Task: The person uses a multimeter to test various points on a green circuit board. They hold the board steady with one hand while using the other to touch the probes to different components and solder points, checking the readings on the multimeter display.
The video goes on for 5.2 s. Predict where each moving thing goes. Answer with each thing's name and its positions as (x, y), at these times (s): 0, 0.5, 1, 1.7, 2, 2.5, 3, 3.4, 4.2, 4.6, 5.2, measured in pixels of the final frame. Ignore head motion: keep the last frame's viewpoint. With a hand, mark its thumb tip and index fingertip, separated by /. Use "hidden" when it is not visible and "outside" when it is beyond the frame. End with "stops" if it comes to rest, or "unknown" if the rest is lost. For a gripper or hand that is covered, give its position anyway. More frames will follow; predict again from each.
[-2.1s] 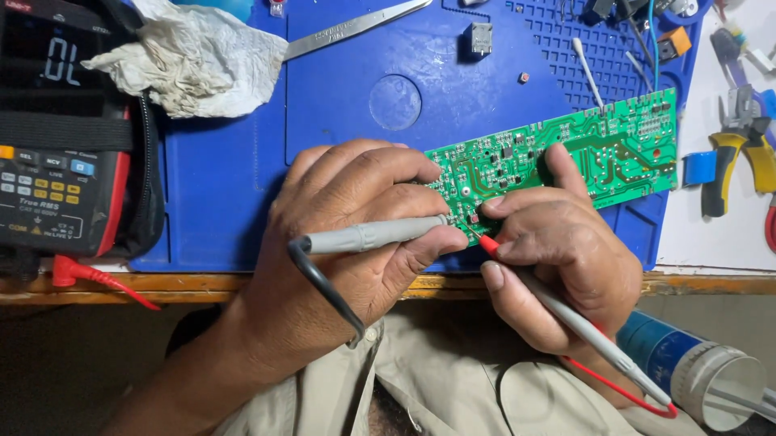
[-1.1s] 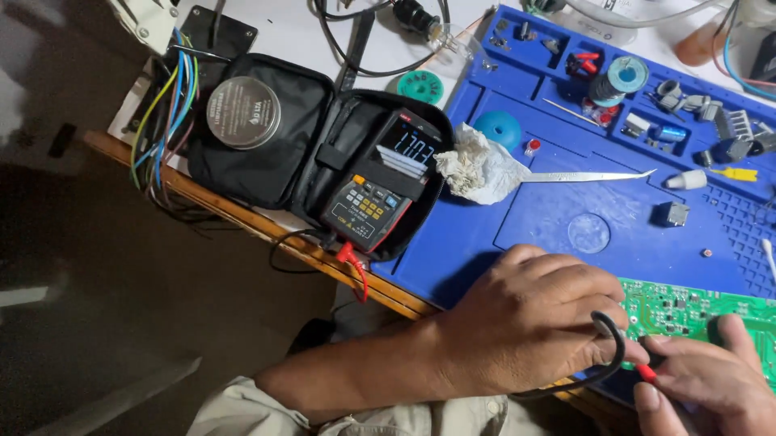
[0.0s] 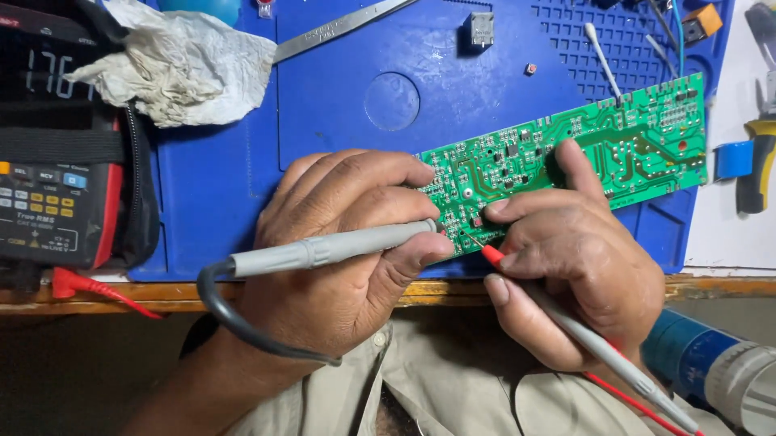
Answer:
grey multimeter probe with black lead: (333, 247) (329, 243) (334, 242) (402, 210) (400, 201) (402, 205) (348, 239) (332, 247) (345, 247) (413, 224) (376, 233)
grey multimeter probe with red tip and red lead: (588, 339) (581, 335) (580, 335) (527, 267) (528, 263) (536, 282) (587, 341) (590, 342) (584, 346) (541, 295) (576, 338)
left hand: (439, 246)/(430, 216) (435, 235)/(423, 209) (439, 236)/(425, 210) (452, 232)/(427, 206) (454, 231)/(422, 212) (453, 226)/(421, 211) (449, 239)/(427, 214) (443, 241)/(431, 216) (449, 249)/(430, 225) (464, 249)/(436, 223) (456, 248)/(433, 230)
right hand: (499, 279)/(514, 273) (491, 275)/(507, 269) (491, 274)/(506, 267) (496, 251)/(516, 256) (498, 244)/(517, 251) (495, 255)/(512, 260) (491, 271)/(507, 276) (496, 281)/(511, 275) (492, 285)/(508, 276) (494, 269)/(516, 272) (488, 278)/(504, 282)

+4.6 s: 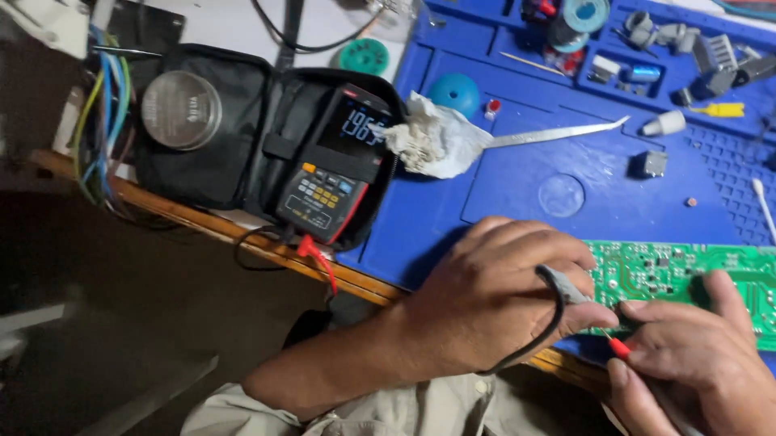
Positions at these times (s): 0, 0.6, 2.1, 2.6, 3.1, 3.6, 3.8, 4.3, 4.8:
grey multimeter probe with black lead: (566, 288) (537, 285) (600, 395) (593, 386) (605, 393) (615, 373) (619, 375) (593, 385) (550, 380)
grey multimeter probe with red tip and red lead: (661, 395) outside outside outside (756, 419) (702, 336) (709, 341) outside outside
left hand: (611, 320)/(586, 294) (609, 317)/(582, 298) (673, 383)/(674, 332) (673, 379)/(669, 331) (679, 384)/(680, 339) (667, 378)/(663, 338) (670, 379)/(661, 339) (675, 381)/(672, 337) (629, 370)/(637, 314)
right hand: (614, 356)/(638, 366) (613, 358)/(630, 367) (698, 373)/(725, 380) (694, 372)/(722, 381) (699, 374)/(726, 384) (685, 330)/(700, 330) (691, 339)/(711, 333) (697, 369)/(722, 386) (696, 381)/(729, 389)

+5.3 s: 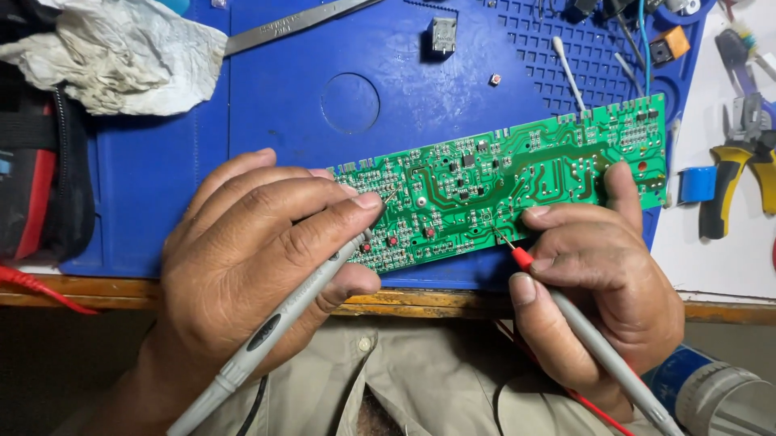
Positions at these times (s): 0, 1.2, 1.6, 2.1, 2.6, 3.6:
grey multimeter probe with black lead: (279, 320) (277, 317) (282, 319) (277, 317) (269, 320) (220, 326)
grey multimeter probe with red tip and red lead: (592, 338) (581, 332) (551, 344) (543, 347) (510, 347) (504, 341)
left hand: (374, 278)/(367, 210) (368, 288)/(367, 208) (380, 290)/(369, 211) (372, 288)/(364, 213) (373, 290)/(360, 214) (302, 290)/(323, 219)
right hand: (527, 276)/(554, 278) (531, 283)/(554, 280) (501, 297)/(524, 293) (490, 304)/(512, 295) (454, 302)/(477, 297) (444, 289)/(464, 285)

